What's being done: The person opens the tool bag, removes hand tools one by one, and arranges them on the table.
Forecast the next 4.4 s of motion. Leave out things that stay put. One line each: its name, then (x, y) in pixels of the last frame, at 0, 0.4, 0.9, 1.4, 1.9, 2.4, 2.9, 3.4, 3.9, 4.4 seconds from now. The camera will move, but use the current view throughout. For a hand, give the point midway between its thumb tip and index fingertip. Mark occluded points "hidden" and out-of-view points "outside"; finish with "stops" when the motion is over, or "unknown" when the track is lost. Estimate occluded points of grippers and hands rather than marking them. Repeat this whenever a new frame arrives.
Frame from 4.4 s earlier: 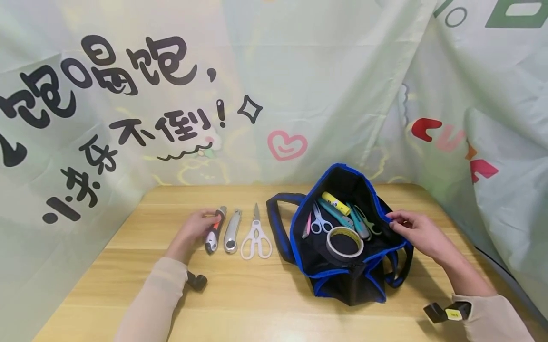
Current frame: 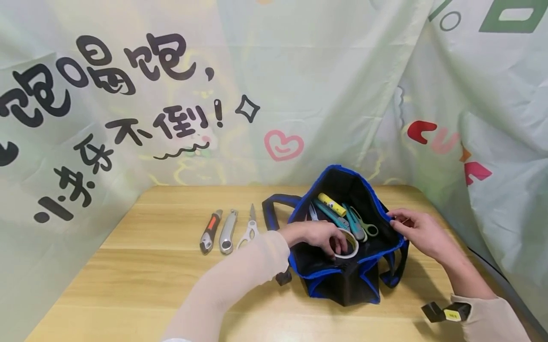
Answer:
white tape roll: (342, 244) (344, 242) (341, 225) (322, 194) (285, 184) (243, 187) (209, 198) (192, 212) (190, 220) (191, 222)
left hand: (346, 257) (346, 250) (341, 229) (321, 202) (287, 195) (247, 198) (214, 209) (199, 223) (197, 232) (197, 235)

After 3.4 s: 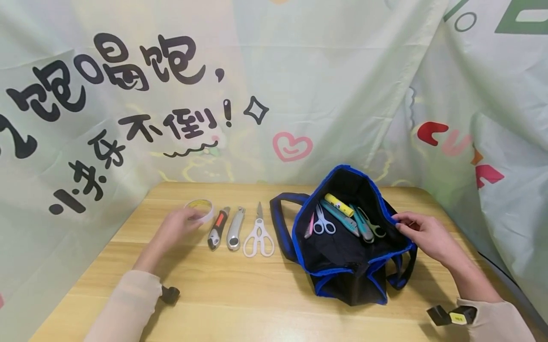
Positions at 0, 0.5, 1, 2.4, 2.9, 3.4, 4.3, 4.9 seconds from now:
white tape roll: (199, 211) (197, 219) (197, 221) stops
left hand: (205, 222) (203, 231) (204, 234) (226, 211) (266, 196) (312, 192) (362, 192) (355, 201)

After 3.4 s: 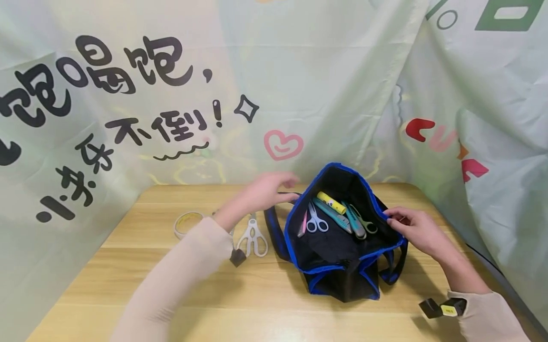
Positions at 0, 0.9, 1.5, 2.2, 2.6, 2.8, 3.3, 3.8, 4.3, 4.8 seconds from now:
yellow glue stick: (331, 202) (331, 202) (331, 202) (338, 208) (332, 202) (333, 203) (339, 201) (343, 195) (340, 186) (317, 176)
left hand: (304, 191) (354, 189) (347, 199) (345, 203) (342, 201) (340, 201) (342, 194) (349, 194) (345, 185) (321, 175)

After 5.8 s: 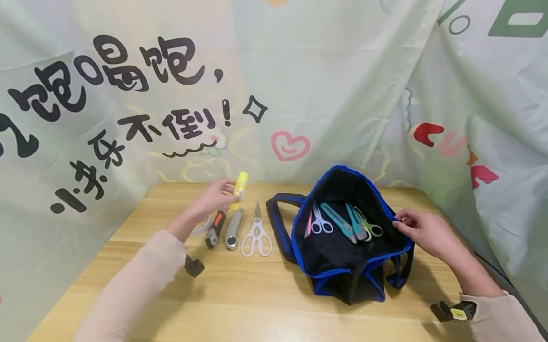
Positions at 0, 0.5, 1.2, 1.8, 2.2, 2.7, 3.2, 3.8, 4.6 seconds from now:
yellow glue stick: (239, 191) (207, 198) (170, 213) (171, 222) stops
left hand: (243, 191) (210, 200) (171, 216) (172, 225) (172, 222) (173, 224) (175, 213) (215, 189) (305, 175)

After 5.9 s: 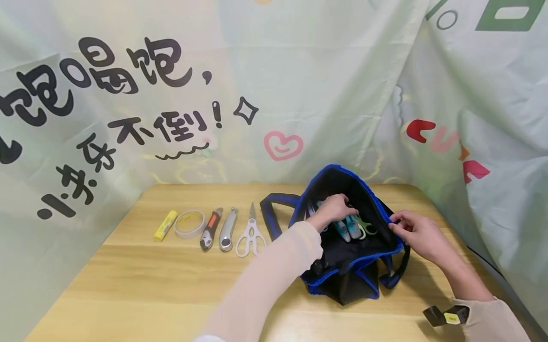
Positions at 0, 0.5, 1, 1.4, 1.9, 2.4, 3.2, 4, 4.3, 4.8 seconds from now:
teal and grey utility knife: (352, 224) (350, 221) (348, 219) (343, 214) (342, 213) (340, 207) (299, 176) (215, 166) (192, 172) (151, 192)
left hand: (359, 206) (357, 220) (356, 220) (351, 217) (351, 210) (350, 204) (312, 171) (224, 160) (199, 167) (156, 186)

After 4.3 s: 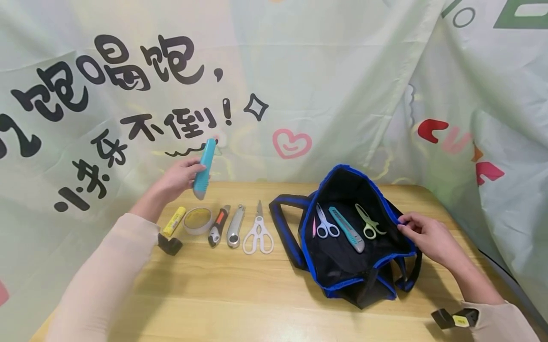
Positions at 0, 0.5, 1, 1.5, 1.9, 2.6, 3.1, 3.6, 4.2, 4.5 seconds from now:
teal and grey utility knife: (205, 168) (165, 187) (153, 212) (156, 221) (156, 221) (160, 216) stops
left hand: (208, 164) (166, 182) (153, 208) (156, 218) (156, 219) (157, 207) (185, 187) (239, 172) (316, 173) (348, 183)

